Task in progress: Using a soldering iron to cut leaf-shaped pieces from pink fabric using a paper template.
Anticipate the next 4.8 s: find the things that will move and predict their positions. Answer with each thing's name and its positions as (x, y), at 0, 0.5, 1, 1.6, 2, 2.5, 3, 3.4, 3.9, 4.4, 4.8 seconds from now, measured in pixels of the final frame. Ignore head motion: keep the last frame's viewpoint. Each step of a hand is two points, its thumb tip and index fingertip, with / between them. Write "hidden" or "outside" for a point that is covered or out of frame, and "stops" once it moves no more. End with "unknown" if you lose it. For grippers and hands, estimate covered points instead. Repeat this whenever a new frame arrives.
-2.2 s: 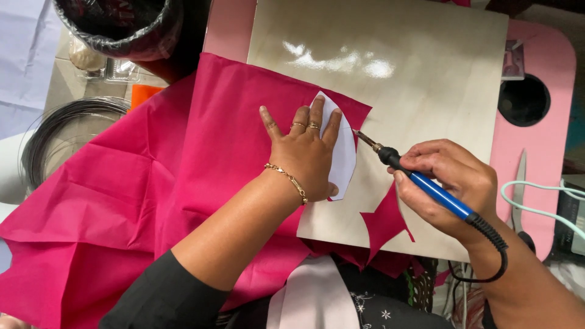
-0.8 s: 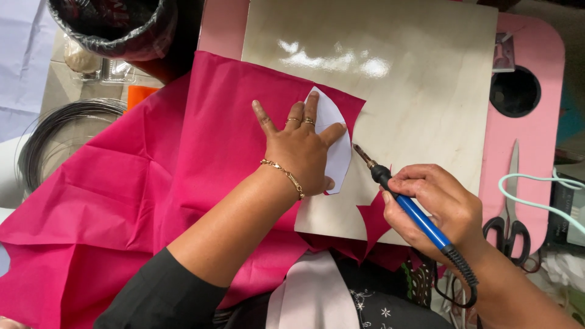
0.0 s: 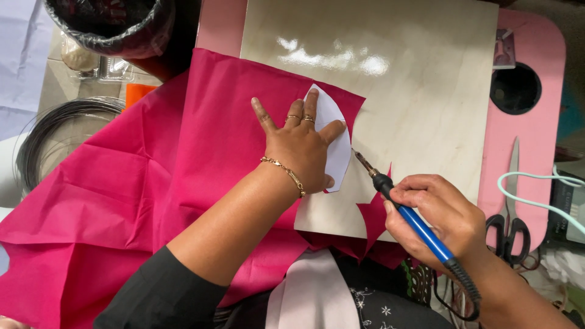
blue soldering iron: (404, 210) (394, 90) (390, 78) (402, 85) (408, 115) (396, 107) (389, 99) (380, 93) (388, 98) (396, 105) (405, 111)
left hand: (329, 187)/(336, 131) (329, 186)/(338, 127) (330, 185)/(340, 124) (329, 185)/(330, 111) (331, 185)/(320, 103) unknown
right hand: (385, 200)/(396, 199) (350, 103)/(387, 78) (350, 88)/(389, 62) (368, 85)/(400, 67) (379, 113)/(391, 100) (368, 104)/(379, 95) (362, 94)/(372, 88) (352, 86)/(366, 86) (366, 103)/(372, 93) (370, 109)/(378, 99) (378, 115)/(386, 105)

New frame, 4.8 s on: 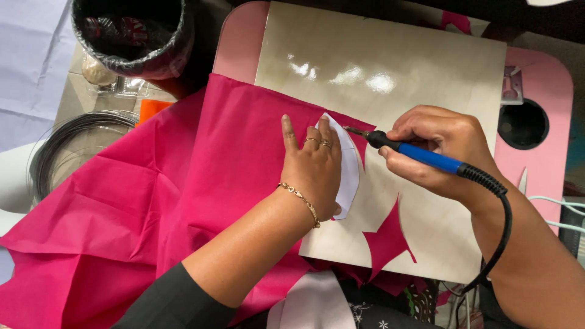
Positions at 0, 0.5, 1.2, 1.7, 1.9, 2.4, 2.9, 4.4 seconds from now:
blue soldering iron: (410, 151) (407, 144) (378, 121) (393, 132) (414, 175) (446, 249) (437, 285) (335, 200)
left hand: (337, 212)/(332, 129) (336, 214)/(330, 128) (335, 213)/(328, 134) (336, 214)/(329, 134) (340, 213)/(332, 130) (341, 213)/(335, 132) (319, 162)/(323, 143) (322, 126)/(334, 128)
right hand: (384, 152)/(392, 143) (390, 133)/(392, 122) (365, 123)/(368, 117) (386, 133)/(378, 121) (398, 161)/(397, 157) (418, 231)/(439, 226) (403, 261)/(423, 260) (314, 180)/(320, 185)

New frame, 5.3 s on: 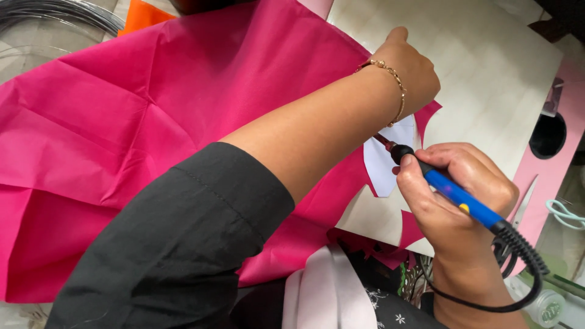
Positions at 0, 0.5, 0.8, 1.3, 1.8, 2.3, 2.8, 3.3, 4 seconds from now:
blue soldering iron: (439, 181) (436, 190) (434, 193) (433, 195) (435, 199) (436, 202) (436, 205) (437, 209) (439, 213)
left hand: (390, 101)/(398, 103) (387, 106)/(393, 106) (384, 107)/(392, 105) (380, 103)/(389, 107) (378, 105)/(388, 106) (381, 102)/(385, 109) (384, 103)/(386, 109) (376, 108)/(381, 112) (375, 115)/(381, 114)
right hand: (411, 153)/(419, 160) (408, 159)/(417, 168) (407, 164)/(417, 172) (406, 167)/(418, 177) (408, 172)/(420, 183) (412, 176)/(419, 184) (407, 180)/(419, 185) (406, 184)/(420, 189) (405, 187)/(420, 194)

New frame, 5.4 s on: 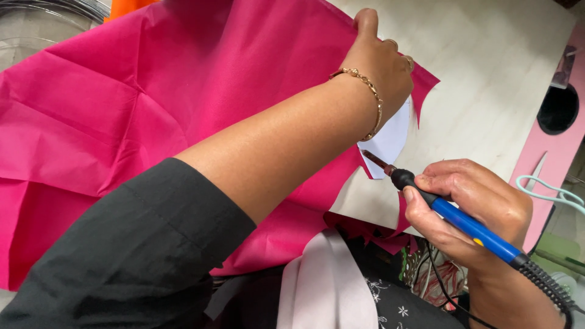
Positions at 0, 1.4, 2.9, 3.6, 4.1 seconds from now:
blue soldering iron: (442, 207) (450, 214) (456, 227) (459, 233) (462, 237)
left hand: (368, 104)/(381, 92) (367, 111)/(382, 89) (363, 122)/(385, 89) (365, 121)/(386, 85) (366, 117)/(385, 85)
right hand: (404, 185)/(421, 188) (413, 192)/(430, 197) (419, 205)/(436, 210) (424, 211)/(439, 215) (426, 214)/(441, 219)

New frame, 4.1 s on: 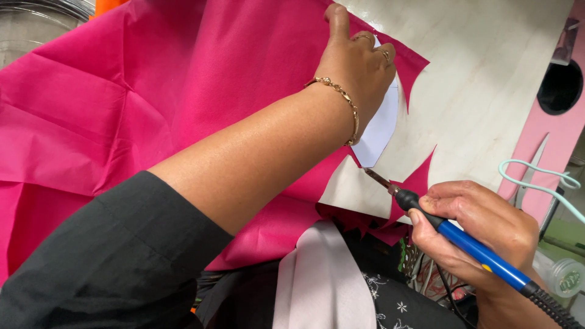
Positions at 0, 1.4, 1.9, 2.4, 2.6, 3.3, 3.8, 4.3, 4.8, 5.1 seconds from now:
blue soldering iron: (447, 228) (568, 186) (539, 56) (461, 58) (453, 45) (426, 40) (425, 38) (429, 30) (434, 23) (439, 21)
left hand: (352, 108)/(371, 74) (369, 108)/(372, 105) (410, 157)/(379, 100) (419, 167)/(373, 106) (419, 169)/(372, 105) (422, 174)/(372, 96) (425, 171)/(370, 102) (426, 168)/(370, 100) (428, 166)/(369, 114) (428, 166)/(368, 114)
right hand: (410, 206)/(426, 211) (534, 149)/(567, 165) (470, 31)/(493, 36) (402, 60)/(418, 61) (395, 51)/(406, 55) (369, 53)/(381, 53) (372, 53)/(380, 49) (378, 46)/(390, 50) (376, 41)/(394, 40) (387, 33)/(403, 30)

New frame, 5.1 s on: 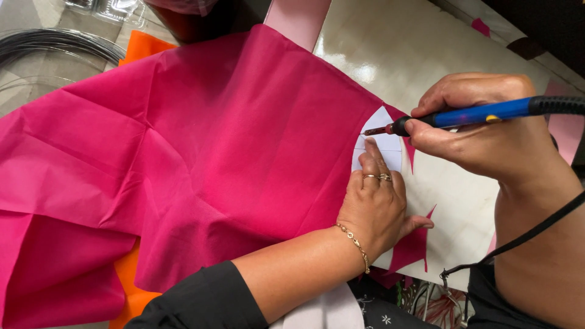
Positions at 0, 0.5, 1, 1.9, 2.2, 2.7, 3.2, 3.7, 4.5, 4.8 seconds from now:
blue soldering iron: (451, 119) (455, 114) (458, 112) (462, 107) (463, 107) (468, 105) (471, 102) (474, 101) (477, 97) (480, 94)
left hand: (433, 222)/(379, 171) (431, 222)/(381, 176) (437, 218)/(385, 143) (438, 213)/(384, 136) (437, 212)/(383, 135) (437, 210)/(384, 133) (437, 208)/(384, 131) (437, 205)/(385, 127) stops
right hand: (407, 120)/(420, 120) (420, 114)/(424, 113) (426, 113)/(429, 110) (429, 108)/(436, 105) (430, 105)/(438, 104) (436, 101)/(442, 100) (436, 99)/(445, 98) (440, 98)/(447, 97) (443, 95)/(451, 94) (445, 95)/(451, 93)

